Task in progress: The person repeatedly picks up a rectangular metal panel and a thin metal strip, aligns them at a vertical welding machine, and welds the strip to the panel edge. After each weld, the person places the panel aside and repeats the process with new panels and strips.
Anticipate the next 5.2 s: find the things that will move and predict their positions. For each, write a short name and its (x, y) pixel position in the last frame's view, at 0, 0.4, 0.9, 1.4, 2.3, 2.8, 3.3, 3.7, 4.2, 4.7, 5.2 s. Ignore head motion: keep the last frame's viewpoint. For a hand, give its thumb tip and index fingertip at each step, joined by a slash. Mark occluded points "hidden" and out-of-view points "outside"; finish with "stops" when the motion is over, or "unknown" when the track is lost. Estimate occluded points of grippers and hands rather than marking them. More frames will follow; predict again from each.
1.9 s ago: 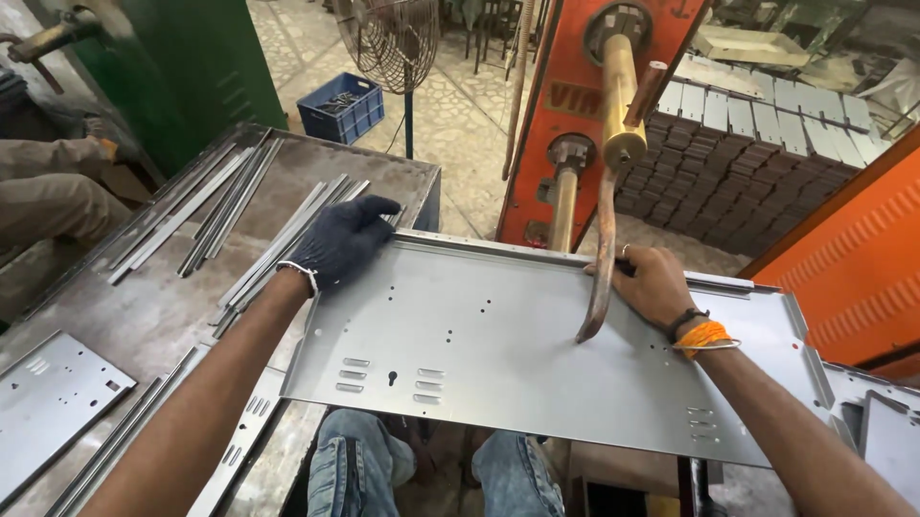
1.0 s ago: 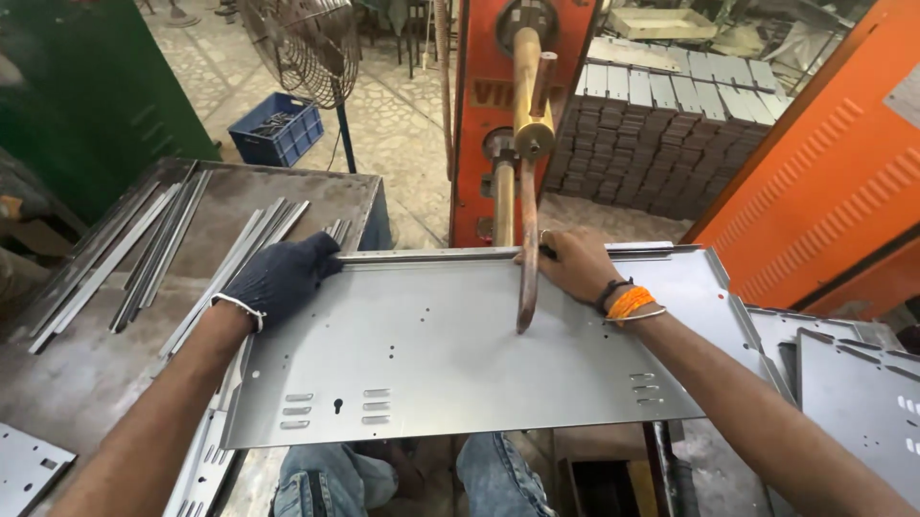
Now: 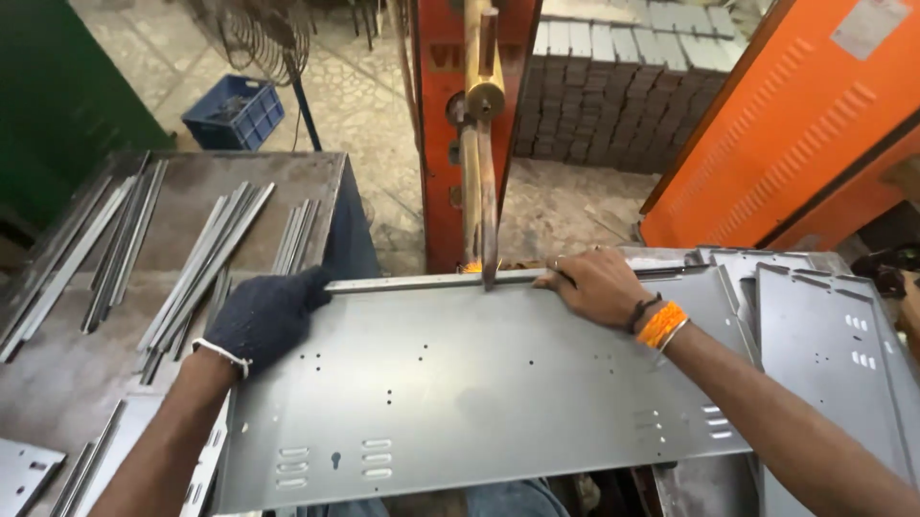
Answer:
grey slotted metal panel: (489, 385) (548, 377) (586, 386) (673, 378) (448, 379) (393, 382) (314, 396) (298, 400) (329, 441) (379, 472) (385, 499)
long metal spacer bar: (496, 276) (549, 274) (573, 282) (644, 276) (466, 277) (413, 281) (343, 285) (321, 295) (349, 337) (406, 389) (412, 397)
thin metal strip: (496, 283) (545, 282) (572, 289) (643, 284) (465, 284) (413, 286) (342, 292) (320, 302) (349, 344) (391, 396) (382, 412)
left hand: (313, 305)/(323, 284) (379, 287)/(382, 275) (404, 290)/(401, 281) (460, 236)/(480, 246) (308, 285)/(287, 259) (467, 290)/(444, 286) (398, 294)/(371, 299) (369, 302)/(345, 298) (410, 344)/(386, 346) (453, 405)/(426, 396) (427, 421)/(410, 400)
right hand: (541, 280)/(567, 283) (578, 281)/(601, 281) (598, 284)/(621, 288) (668, 283)/(699, 285) (568, 284)/(593, 288) (516, 285)/(528, 277) (544, 279)/(532, 270) (541, 288)/(521, 278) (555, 321)/(548, 298) (517, 404)/(519, 362) (535, 388)/(546, 385)

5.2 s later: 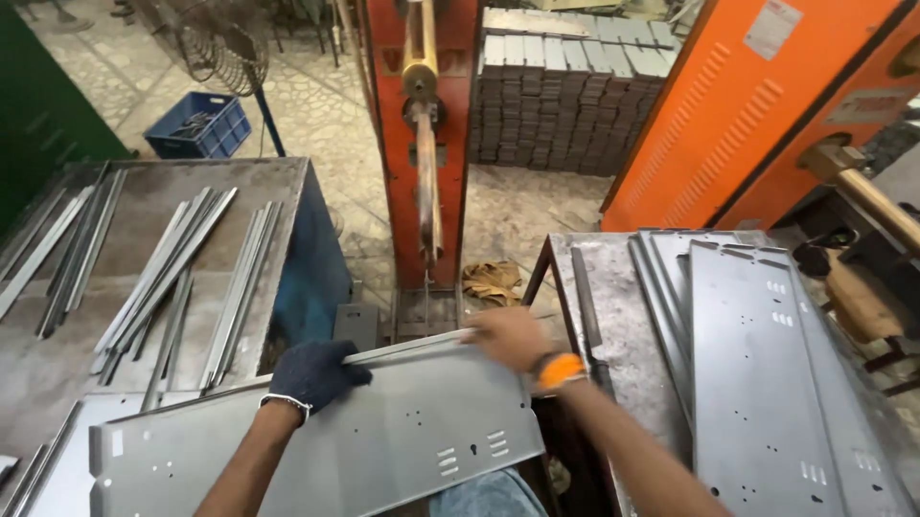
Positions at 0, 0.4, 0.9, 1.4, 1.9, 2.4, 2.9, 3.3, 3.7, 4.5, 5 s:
grey slotted metal panel: (323, 442) (236, 489) outside outside (64, 437) stops
grey slotted metal panel: (755, 381) (755, 381) (755, 381) (755, 381) (755, 381) (755, 381) (751, 403) (706, 404) (551, 315) (407, 270) (398, 266)
long metal spacer bar: (352, 356) (506, 363) (386, 381) (383, 392) (599, 344) (729, 381) (847, 460) (767, 366) (706, 204) (574, 279) (386, 203)
thin metal strip: (323, 371) (176, 452) outside hidden hidden hidden hidden hidden hidden hidden hidden
left hand: (368, 378)/(352, 362) (261, 394)/(254, 399) outside outside/(46, 515) (394, 393)/(391, 370) (670, 456)/(656, 434) (680, 462)/(677, 445) (656, 409)/(647, 415) (498, 372)/(504, 370) (245, 253)/(227, 243) (246, 241)/(241, 196)
right hand: (467, 341)/(478, 339) (586, 389)/(595, 386) (461, 411)/(472, 407) (458, 422)/(468, 417) (629, 426)/(645, 434) (736, 452)/(757, 462) outside (762, 444)/(771, 464) (625, 337)/(641, 338) (651, 310)/(660, 303) (455, 202)/(473, 190)

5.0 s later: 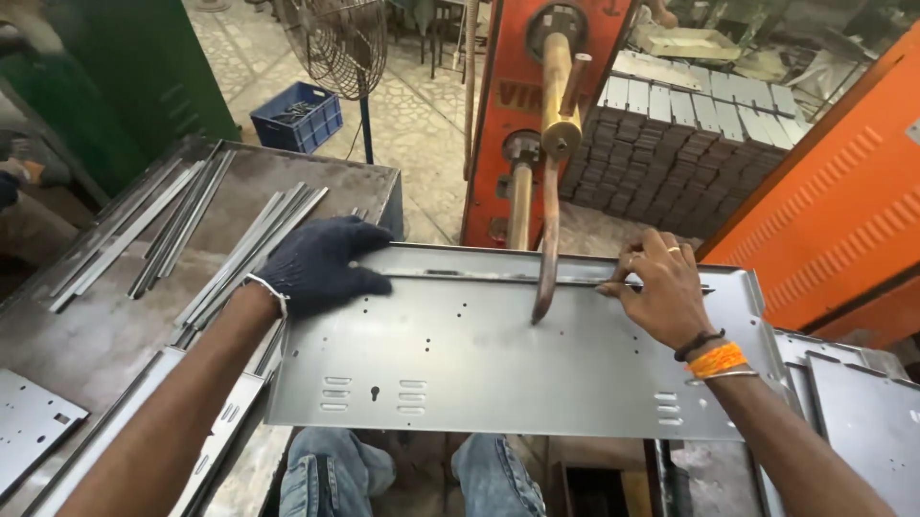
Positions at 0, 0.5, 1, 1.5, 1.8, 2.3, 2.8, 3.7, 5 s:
grey slotted metal panel: (525, 345) (530, 347) (556, 342) (544, 339) (537, 341) (531, 351) (522, 355) (529, 346) (530, 345)
long metal spacer bar: (532, 279) (545, 255) (549, 255) (548, 254) (551, 256) (541, 251) (522, 255) (545, 255) (527, 251)
thin metal strip: (242, 312) (242, 312) (242, 312) (242, 312) (246, 301) (270, 215) (452, 272) (537, 263) (525, 260)
left hand: (385, 292)/(385, 240) (385, 243)/(390, 238) (268, 263)/(263, 261) (215, 343)/(208, 345) (234, 296)/(234, 303) (272, 217)/(282, 201) (463, 274)/(463, 272) (377, 223)/(376, 207) (359, 230)/(370, 218)
right hand: (603, 289)/(626, 281) (580, 261)/(581, 254) (590, 276)/(587, 265) (594, 288)/(602, 276) (593, 284)/(599, 273) (586, 270)/(584, 262) (568, 256)/(562, 257) (587, 271)/(580, 257) (569, 261)/(565, 248)

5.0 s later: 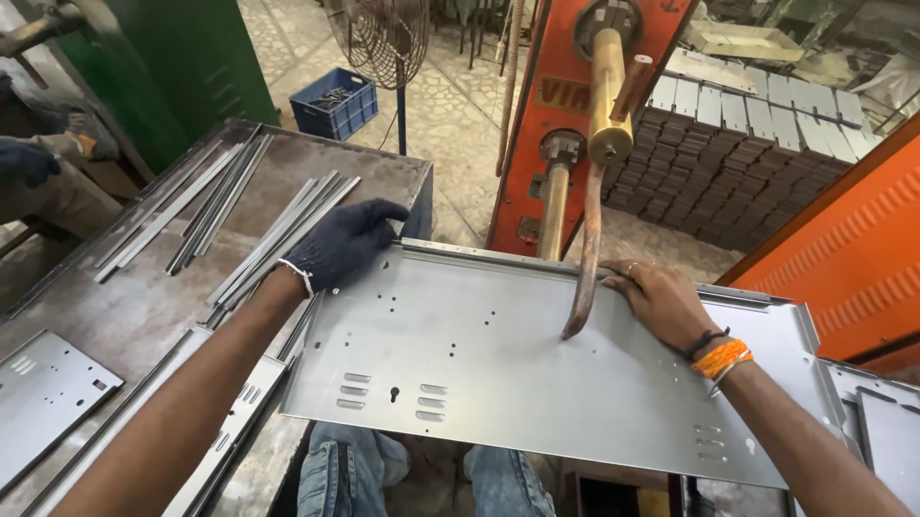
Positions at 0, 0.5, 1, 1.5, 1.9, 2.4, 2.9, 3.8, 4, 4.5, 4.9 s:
grey slotted metal panel: (561, 362) (563, 359) (557, 363) (563, 363) (557, 400) (557, 442) (628, 463) (690, 477) (740, 491) (724, 476) (526, 435)
long metal spacer bar: (568, 267) (562, 266) (572, 267) (583, 267) (590, 301) (593, 336) (651, 349) (706, 366) (727, 370) (722, 357) (580, 327)
thin metal strip: (563, 274) (560, 274) (568, 273) (575, 273) (584, 303) (587, 338) (644, 354) (697, 369) (718, 376) (712, 363) (569, 332)
left hand: (393, 233)/(405, 220) (384, 217)/(399, 205) (403, 246)/(415, 238) (410, 243)/(414, 234) (406, 280)/(411, 268) (401, 306)/(408, 290) (461, 316)/(462, 302) (536, 319)/(529, 309) (552, 287)/(554, 269) (546, 295)/(548, 275) (400, 301)/(391, 290)
right hand: (612, 281)/(608, 265) (605, 279)/(607, 273) (606, 277)/(614, 279) (637, 282)/(635, 272) (654, 321)/(663, 322) (660, 351)/(673, 355) (687, 364)/(721, 365) (713, 376)/(730, 373) (724, 378)/(750, 378) (716, 368)/(742, 374) (680, 351)/(702, 358)

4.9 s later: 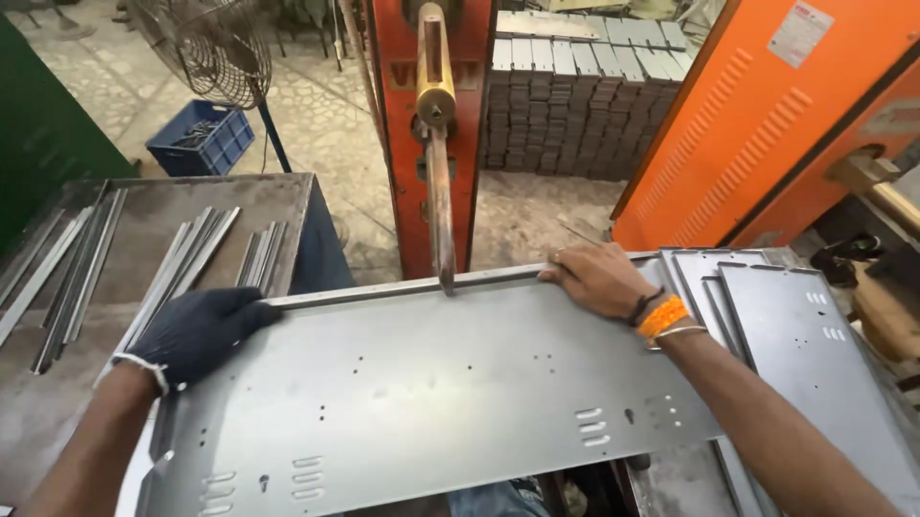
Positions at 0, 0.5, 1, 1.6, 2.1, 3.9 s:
grey slotted metal panel: (431, 391) (354, 399) (347, 400) (267, 414) (257, 414) outside
long metal spacer bar: (453, 279) (379, 290) (364, 290) (283, 309) (275, 316) hidden
thin metal strip: (453, 287) (379, 297) (364, 297) (283, 316) (275, 323) outside
left hand: (272, 308)/(266, 302) (401, 305)/(390, 281) (412, 296)/(392, 289) (337, 316)/(314, 320) (335, 315)/(308, 317) outside/(89, 510)
right hand: (542, 272)/(564, 272) (480, 283)/(501, 288) (485, 281)/(505, 277) (489, 279)/(480, 278) (483, 287)/(478, 283) unknown

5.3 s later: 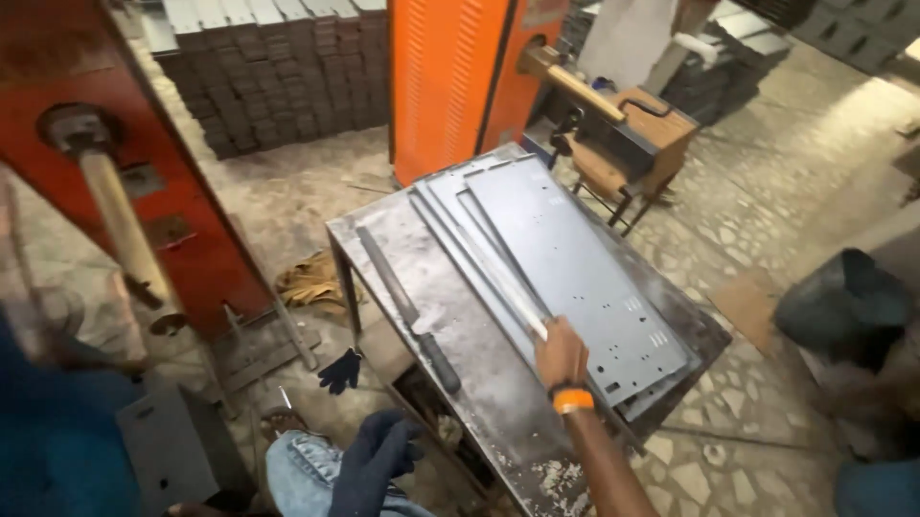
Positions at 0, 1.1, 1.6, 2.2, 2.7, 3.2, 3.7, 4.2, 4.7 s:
grey slotted metal panel: (572, 273) (453, 344) (196, 422) (75, 444) (29, 445) (85, 423) (100, 405) (142, 372) (220, 333)
long metal spacer bar: (503, 280) (515, 248) (289, 256) (329, 252) (210, 249) (6, 294) outside outside (55, 272)
left hand: (396, 423)/(400, 414) (413, 404)/(411, 364) outside outside outside outside outside outside outside
right hand: (535, 334)/(543, 330) (529, 305)/(544, 306) (302, 386)/(323, 363) (404, 294)/(407, 307) (236, 257)/(230, 240) (87, 271)/(86, 262) (22, 282)/(45, 248) (72, 265)/(96, 256) (110, 261)/(113, 251)

